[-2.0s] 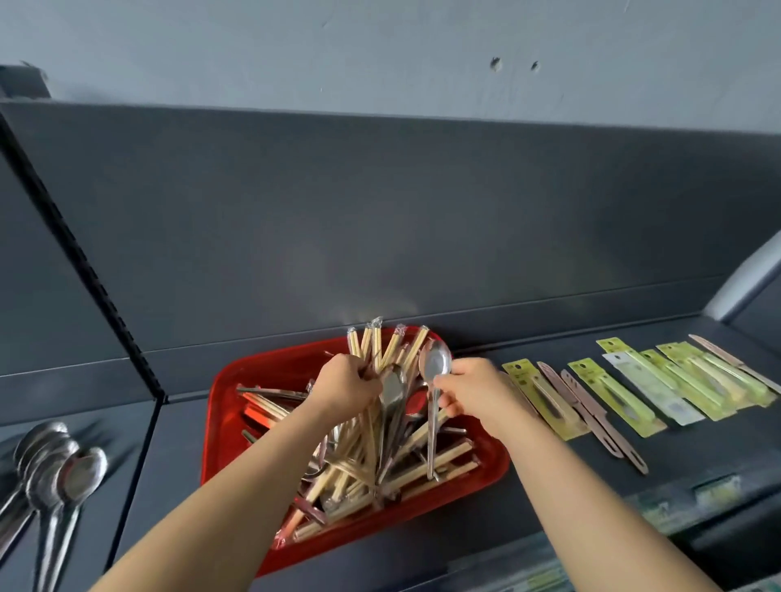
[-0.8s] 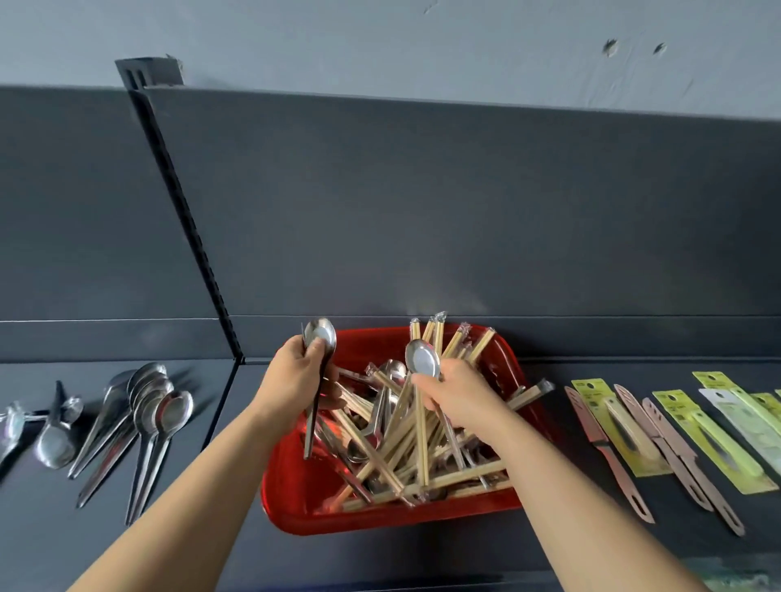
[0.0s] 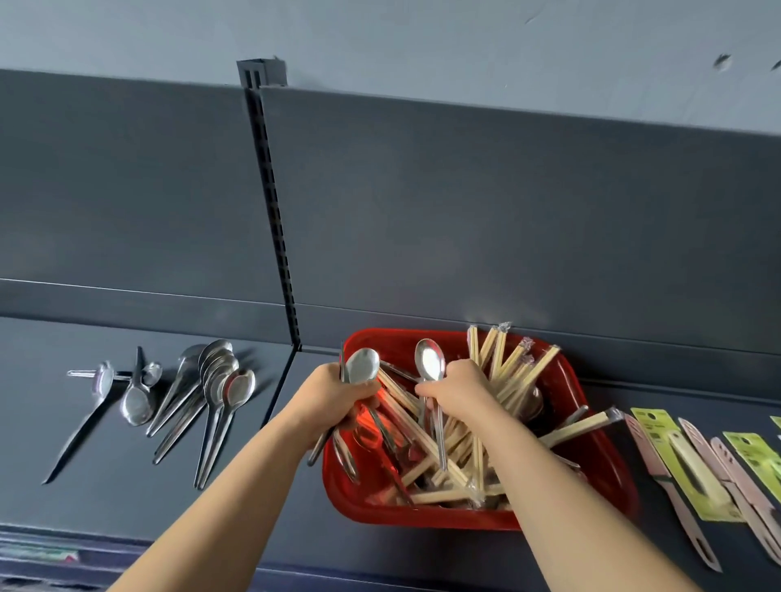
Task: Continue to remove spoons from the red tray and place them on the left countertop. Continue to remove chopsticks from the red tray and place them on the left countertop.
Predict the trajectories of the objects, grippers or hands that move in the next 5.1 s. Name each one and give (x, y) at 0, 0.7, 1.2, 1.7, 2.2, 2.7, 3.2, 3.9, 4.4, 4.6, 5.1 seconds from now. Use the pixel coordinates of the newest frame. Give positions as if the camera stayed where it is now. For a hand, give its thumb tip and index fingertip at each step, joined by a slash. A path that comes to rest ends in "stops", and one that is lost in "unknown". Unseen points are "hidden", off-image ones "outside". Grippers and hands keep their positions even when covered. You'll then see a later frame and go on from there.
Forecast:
bunch of metal spoons: (434, 397) (397, 281) (197, 381) (197, 403) (199, 399) (180, 387) hidden hidden hidden hidden hidden
bunch of metal spoons: (344, 408) (287, 346) (133, 386) (128, 379) (134, 392) (113, 373) hidden hidden hidden hidden hidden
bunch of wrapped chopsticks: hidden hidden hidden hidden hidden hidden (458, 417) (465, 372) (437, 345) (433, 330) (459, 391)
bunch of wrapped chopsticks: hidden hidden hidden hidden hidden hidden hidden (493, 422) (477, 411) (483, 404) (519, 414)
left hand: (377, 383)/(369, 397) (305, 313)/(310, 323) (159, 361)/(159, 369) (170, 341)/(162, 363) (176, 353)/(157, 324) (276, 310)/(279, 290) (460, 417)/(454, 413) (467, 395)/(460, 389) (456, 345)/(455, 346) (451, 318)/(450, 331) (483, 421)/(467, 395)
right hand: (420, 388)/(434, 397) (408, 262)/(406, 285) (224, 369)/(226, 380) (223, 390)/(251, 383) (230, 389)/(284, 364) (390, 363)/(424, 349) (564, 406)/(556, 393) (514, 392)/(517, 403) (498, 385)/(497, 388) (509, 379)/(503, 378) (543, 392)/(541, 393)

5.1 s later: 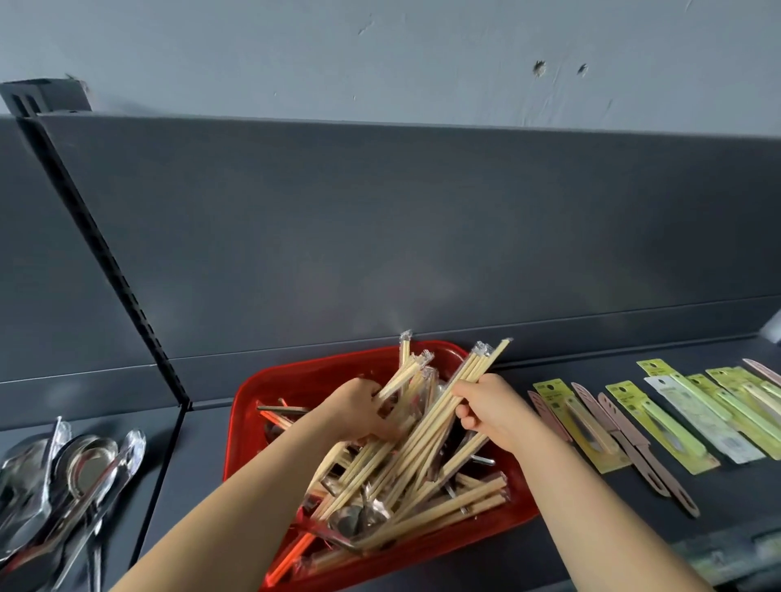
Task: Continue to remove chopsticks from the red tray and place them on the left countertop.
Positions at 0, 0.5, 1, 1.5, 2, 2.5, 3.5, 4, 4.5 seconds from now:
bunch of wrapped chopsticks: (372, 413) (350, 378) (171, 327) outside hidden outside outside outside outside
bunch of wrapped chopsticks: (434, 421) (432, 379) (334, 306) outside outside outside outside outside outside
left hand: (400, 439)/(382, 415) (374, 362)/(366, 368) (194, 289)/(213, 298) outside outside outside outside outside outside
right hand: (452, 393)/(451, 394) (441, 350)/(436, 356) (353, 276)/(352, 290) outside outside outside outside outside outside

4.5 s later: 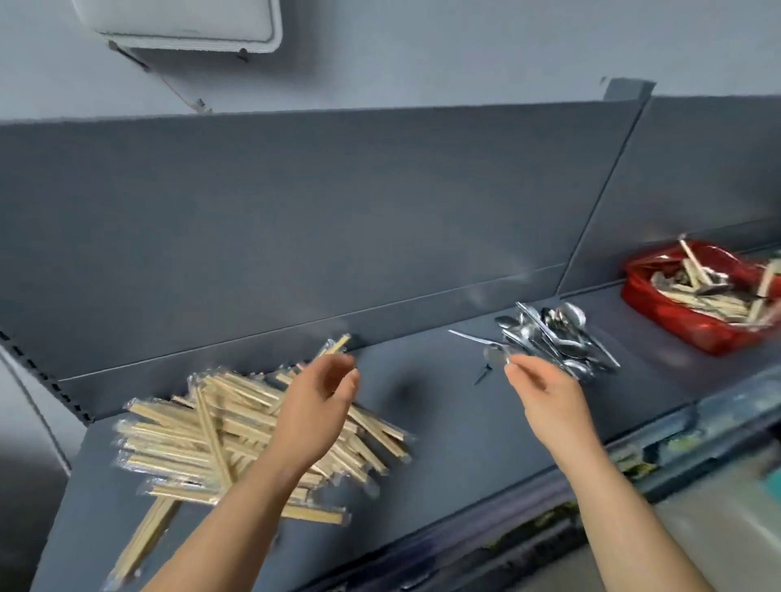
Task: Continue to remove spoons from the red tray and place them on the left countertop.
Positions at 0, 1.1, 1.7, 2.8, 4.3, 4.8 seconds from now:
bunch of metal spoons: hidden hidden (678, 296) (697, 287) (662, 246) (580, 310)
bunch of metal spoons: hidden hidden hidden hidden (676, 271) (605, 301)
left hand: (354, 372)/(357, 365) (727, 284)/(726, 279) (701, 288)/(689, 284) (743, 298)/(722, 294) (678, 229)/(674, 250) (580, 271)/(584, 291)
right hand: (507, 369)/(505, 359) outside (746, 280)/(739, 278) (757, 272)/(750, 277) (703, 254)/(707, 263) (629, 283)/(648, 286)

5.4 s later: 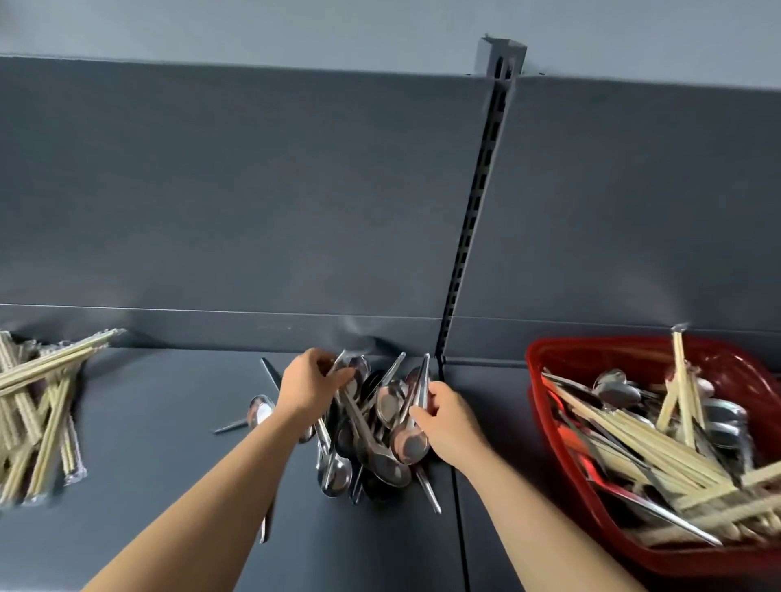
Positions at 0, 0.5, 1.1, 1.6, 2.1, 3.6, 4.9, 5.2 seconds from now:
bunch of metal spoons: (414, 417) (435, 424) stops
bunch of metal spoons: hidden hidden hidden hidden (684, 414) (709, 411) (418, 386) (26, 516)
bunch of metal spoons: hidden hidden hidden hidden (737, 438) (750, 446) (487, 325) (222, 390)
left hand: (350, 369)/(338, 371) (361, 365)/(353, 349) (582, 381)/(576, 362) (656, 436)/(657, 402) (686, 432)/(675, 410) (673, 324)/(666, 343) (346, 304)/(360, 327) outside
right hand: (412, 409)/(416, 405) (424, 422)/(439, 395) (691, 413)/(686, 398) (743, 442)/(740, 435) (723, 434)/(721, 407) (737, 434)/(749, 434) (484, 338)/(484, 340) (217, 409)/(220, 417)

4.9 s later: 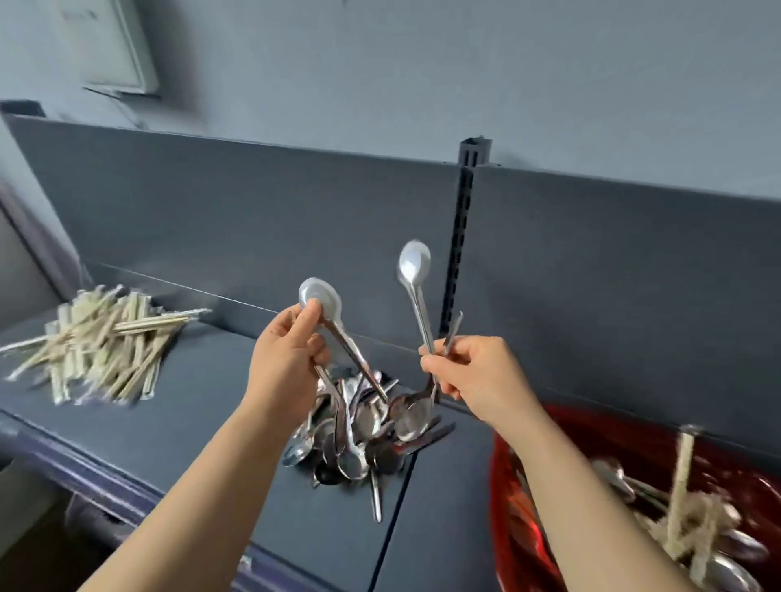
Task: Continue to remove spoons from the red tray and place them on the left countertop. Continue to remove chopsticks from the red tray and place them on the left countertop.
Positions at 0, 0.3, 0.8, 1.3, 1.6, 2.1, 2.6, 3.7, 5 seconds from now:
bunch of metal spoons: (338, 366) (105, 378) (194, 376) (273, 397) (271, 406) (262, 379) hidden hidden hidden
bunch of metal spoons: (426, 348) (232, 346) (288, 395) (324, 411) (333, 412) hidden hidden hidden hidden
bunch of wrapped chopsticks: hidden hidden hidden hidden hidden hidden (611, 540) (663, 483) (615, 501)
bunch of wrapped chopsticks: hidden hidden hidden hidden hidden hidden outside outside (674, 591)
left hand: (317, 302)/(317, 318) (92, 322)/(97, 333) (212, 332)/(199, 344) (282, 359)/(282, 366) (286, 360)/(276, 346) (363, 362)/(374, 353) (611, 539)/(626, 511) (665, 554)/(643, 511) (609, 573)/(603, 528)
right hand: (423, 359)/(420, 359) (225, 358)/(225, 364) (283, 391)/(284, 397) (335, 395)/(338, 394) (336, 392)/(349, 375) (479, 432)/(487, 424) outside outside (691, 585)/outside

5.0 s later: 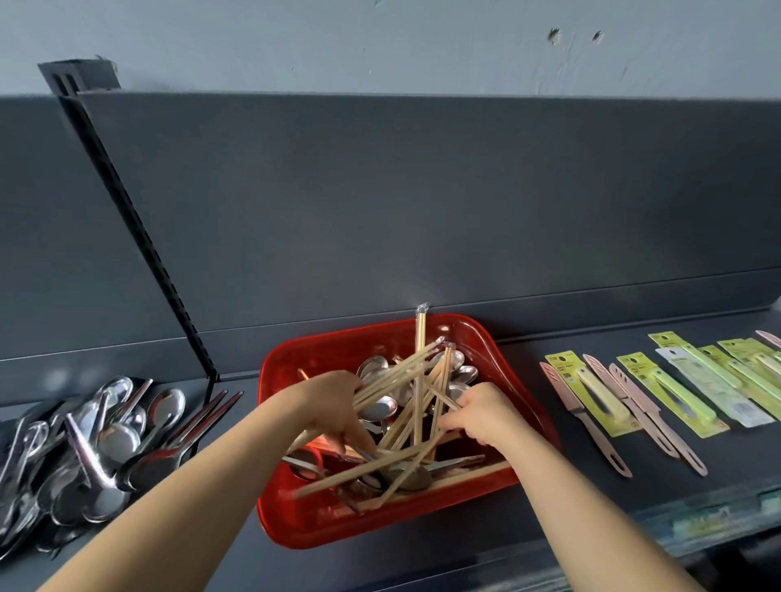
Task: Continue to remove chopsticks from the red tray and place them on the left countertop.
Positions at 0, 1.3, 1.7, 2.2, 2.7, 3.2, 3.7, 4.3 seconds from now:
bunch of wrapped chopsticks: (370, 393) (294, 385) (242, 311) outside outside outside outside outside
bunch of wrapped chopsticks: (430, 433) (391, 394) (343, 280) outside outside outside outside outside
left hand: (372, 452)/(368, 418) (311, 383)/(299, 401) (254, 325)/(258, 341) outside outside outside outside outside
right hand: (438, 423)/(453, 425) (372, 395)/(389, 388) (340, 280)/(356, 295) outside outside outside outside outside

